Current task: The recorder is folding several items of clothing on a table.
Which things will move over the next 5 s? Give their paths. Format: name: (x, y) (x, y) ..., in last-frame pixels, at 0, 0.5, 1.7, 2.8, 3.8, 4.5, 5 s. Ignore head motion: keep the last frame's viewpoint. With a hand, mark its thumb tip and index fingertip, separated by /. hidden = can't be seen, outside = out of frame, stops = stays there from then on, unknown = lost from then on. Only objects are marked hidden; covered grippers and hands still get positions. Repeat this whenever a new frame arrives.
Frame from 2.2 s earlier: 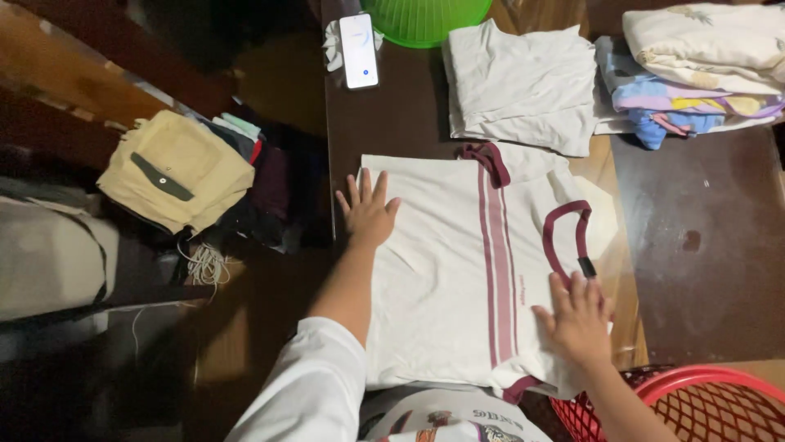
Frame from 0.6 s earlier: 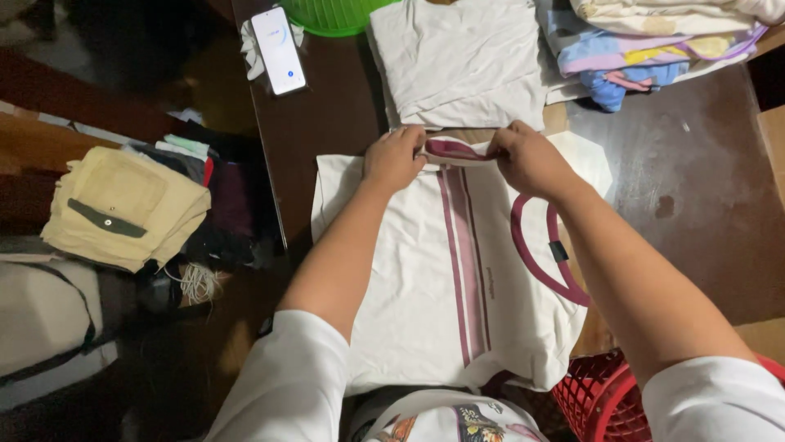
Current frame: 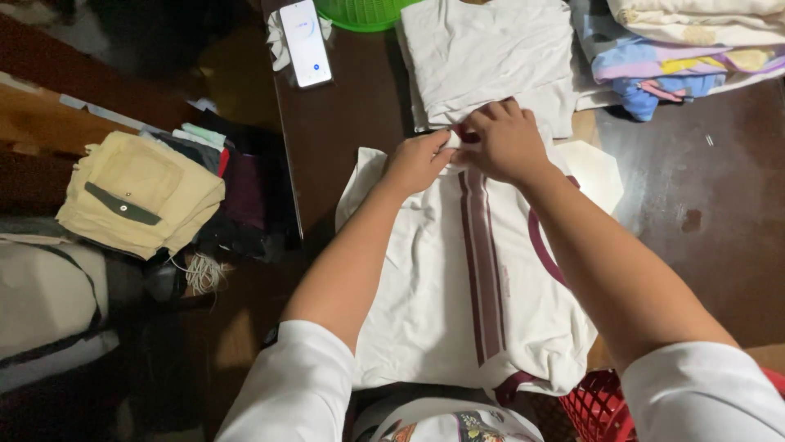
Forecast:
white T-shirt with maroon stripes and trim: (466, 268) (463, 247) (459, 244) (444, 227) (441, 270) (434, 266) (435, 266)
left hand: (451, 149)/(445, 141) (379, 157)/(369, 151) (370, 175)/(365, 178) (293, 110)/(292, 119) (325, 185)/(310, 196) (300, 190)/(293, 179) (295, 186)/(292, 184)
right hand: (456, 153)/(469, 131) (462, 98)/(473, 99) (464, 113)/(470, 113) (454, 79)/(465, 64) (417, 160)/(429, 136) (437, 136)/(450, 120) (467, 137)/(471, 121)

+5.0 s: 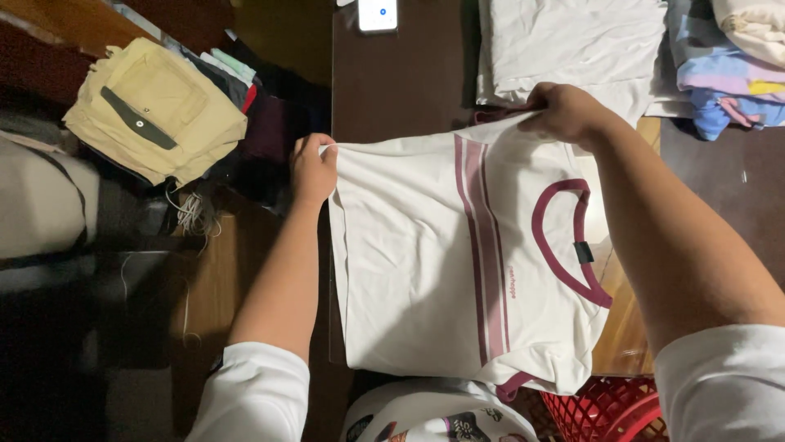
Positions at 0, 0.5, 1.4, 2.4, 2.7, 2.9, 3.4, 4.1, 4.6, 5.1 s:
white T-shirt with maroon stripes and trim: (464, 255) (469, 263) (464, 305) (454, 292) (452, 299) (452, 297) (454, 303) (459, 281) (445, 268) (442, 264)
left hand: (333, 147)/(329, 144) (336, 163)/(331, 154) (382, 303)/(382, 281) (460, 244)/(444, 236) (391, 354)/(382, 333) (378, 379)/(379, 358) (362, 341)/(360, 332) (335, 281)/(342, 267) (325, 291)/(325, 288) (341, 264)/(320, 261)
right hand: (525, 130)/(532, 114) (551, 129)/(554, 116) (530, 322)/(529, 289) (541, 254)/(548, 252) (516, 381)/(514, 343) (520, 389)/(508, 362) (557, 371)/(536, 350) (560, 276)/(568, 257) (552, 288)/(539, 267) (460, 282)/(467, 241)

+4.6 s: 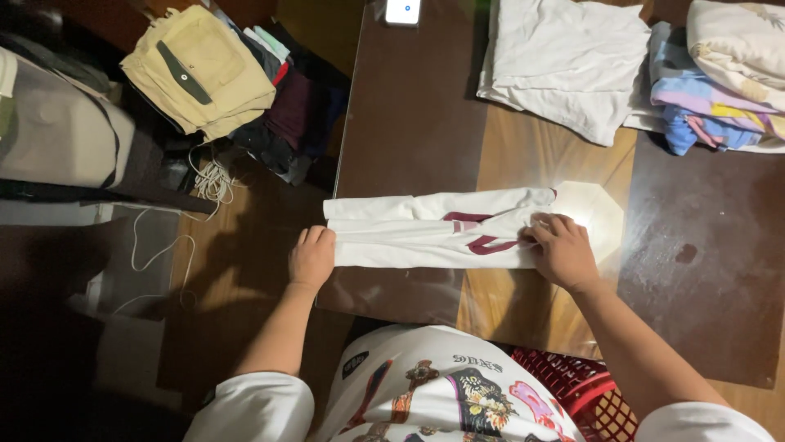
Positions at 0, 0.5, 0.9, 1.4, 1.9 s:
white T-shirt with maroon stripes and trim: (444, 230) (441, 229) (422, 223) (458, 218) (568, 207)
left hand: (332, 242)/(333, 238) (349, 223)/(330, 221) (337, 208)/(322, 195) (427, 204)/(401, 186) (546, 250)/(568, 229)
right hand: (541, 251)/(530, 230) (457, 240)/(466, 201) (400, 230)/(409, 196) (514, 223)/(529, 215) (644, 234)/(561, 213)

